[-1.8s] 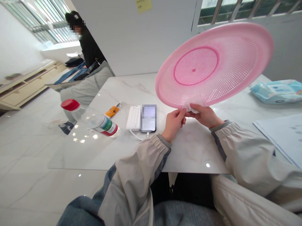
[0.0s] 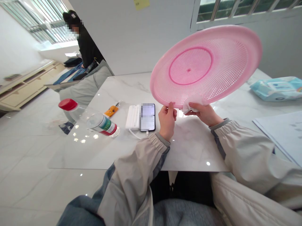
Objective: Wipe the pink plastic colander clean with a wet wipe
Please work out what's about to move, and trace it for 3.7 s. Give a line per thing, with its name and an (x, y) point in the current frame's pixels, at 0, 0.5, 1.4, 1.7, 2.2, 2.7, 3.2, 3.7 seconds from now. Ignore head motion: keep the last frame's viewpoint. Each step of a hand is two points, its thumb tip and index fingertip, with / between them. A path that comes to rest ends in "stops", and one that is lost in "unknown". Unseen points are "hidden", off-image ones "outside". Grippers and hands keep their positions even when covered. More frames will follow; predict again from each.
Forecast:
pink plastic colander: (205, 67) (208, 72) (208, 67) (207, 69) (207, 66) (202, 63) (198, 65) (207, 64)
left hand: (173, 99)/(175, 107) (180, 102)/(180, 115) (180, 101)/(181, 115) (180, 102)/(180, 113) (181, 103)/(183, 115) (179, 101)/(178, 109) (172, 99)/(176, 112) (178, 101)/(179, 113)

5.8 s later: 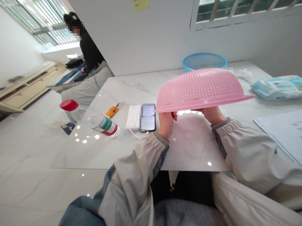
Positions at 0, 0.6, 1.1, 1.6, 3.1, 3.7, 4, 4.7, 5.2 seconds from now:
pink plastic colander: (202, 90) (203, 77) (199, 67) (201, 67) (196, 65) (187, 69) (198, 65) (208, 62) (211, 58)
white wet wipe: hidden (196, 99) (193, 102) (193, 103) (192, 102) (193, 103) (192, 105) (196, 105) (197, 106)
left hand: (172, 101)/(174, 109) (178, 101)/(180, 116) (183, 103)/(183, 117) (185, 103)/(184, 117) (183, 103)/(184, 112) (184, 104)/(185, 114) (183, 105)/(185, 114) (190, 108)/(188, 112) (195, 112)/(193, 113)

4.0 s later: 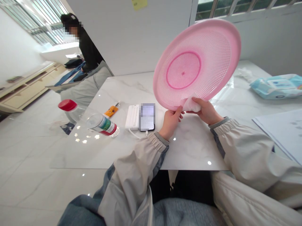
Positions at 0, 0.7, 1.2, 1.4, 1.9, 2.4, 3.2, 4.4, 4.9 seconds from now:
pink plastic colander: (196, 65) (206, 61) (209, 57) (206, 62) (209, 59) (212, 56) (215, 57) (223, 51) (207, 60)
white wet wipe: (191, 105) (195, 104) (195, 105) (195, 105) (196, 105) (197, 107) (197, 104) (195, 109) (197, 112)
left hand: (181, 105)/(184, 114) (188, 107)/(186, 111) (194, 111)/(191, 112) (193, 111)/(191, 114) (195, 113)/(192, 119) (200, 120)/(197, 112) (194, 113)/(190, 118) (190, 117)/(193, 121) (187, 108)/(186, 124)
right hand: (191, 97)/(189, 99) (197, 94)/(194, 98) (199, 91)/(194, 96) (200, 89)/(193, 95) (204, 88)/(196, 91) (207, 86)/(198, 90) (210, 87)/(206, 86) (206, 91)/(204, 89) (206, 90)/(208, 86)

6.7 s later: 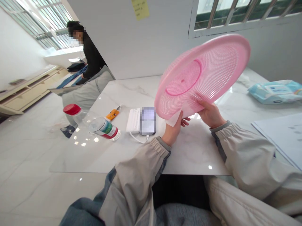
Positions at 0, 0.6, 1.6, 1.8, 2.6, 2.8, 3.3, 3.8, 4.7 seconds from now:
pink plastic colander: (201, 75) (206, 82) (206, 80) (205, 80) (200, 78) (200, 78) (199, 77) (199, 77) (202, 78)
left hand: (182, 109)/(186, 114) (183, 110)/(177, 104) (187, 111)/(186, 104) (186, 112)/(184, 104) (185, 112)/(183, 104) (185, 112)/(182, 103) (186, 112)/(183, 105) (190, 112)/(191, 112) (192, 111)/(193, 115)
right hand: (197, 98)/(197, 94) (214, 88)/(209, 87) (208, 91)/(203, 89) (205, 93)/(200, 90) (191, 101)/(184, 101) (190, 101)/(183, 101) (192, 101)/(188, 101) (198, 97)/(193, 96) (198, 97)/(194, 96)

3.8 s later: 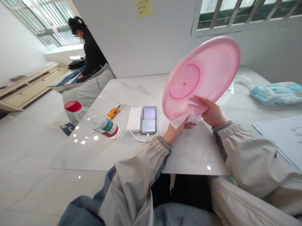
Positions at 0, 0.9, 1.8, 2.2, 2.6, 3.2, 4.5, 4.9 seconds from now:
pink plastic colander: (201, 77) (204, 78) (201, 81) (190, 78) (199, 81) (204, 82) stops
left hand: (191, 112)/(192, 112) (193, 111)/(193, 115) (185, 112)/(187, 116) (187, 112)/(189, 113) (188, 113)/(189, 119) (188, 113)/(189, 120) (190, 115)/(190, 123) (191, 113)/(191, 124)
right hand: (200, 97)/(195, 96) (199, 97)/(195, 96) (203, 95)/(201, 90) (194, 102)/(191, 94) (208, 94)/(206, 90) (214, 88)/(208, 88) (211, 92)/(207, 89) (211, 91)/(206, 88)

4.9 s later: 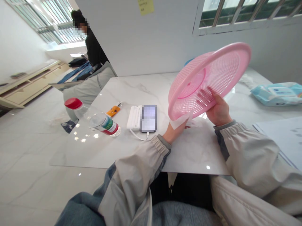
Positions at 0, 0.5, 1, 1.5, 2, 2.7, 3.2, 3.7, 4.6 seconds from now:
pink plastic colander: (207, 80) (204, 79) (199, 76) (200, 78) (210, 82) (206, 79) (207, 78) (189, 78) (231, 54)
white wet wipe: (181, 120) (181, 121) (180, 121) (182, 120) (181, 122) (182, 123) (185, 124) (187, 123) (191, 106)
left hand: (192, 112)/(191, 123) (192, 113)/(192, 121) (192, 114)/(192, 121) (192, 114)/(190, 123) (193, 115)/(190, 122) (193, 114)/(191, 121) (195, 116)/(192, 118) (197, 117)/(194, 118) (177, 103)/(186, 110)
right hand: (212, 90)/(208, 87) (208, 91)/(204, 89) (203, 93)/(196, 91) (205, 93)/(202, 91) (213, 88)/(207, 88) (208, 89)/(202, 90) (200, 96)/(193, 94) (189, 104)/(187, 103) (209, 92)/(209, 93)

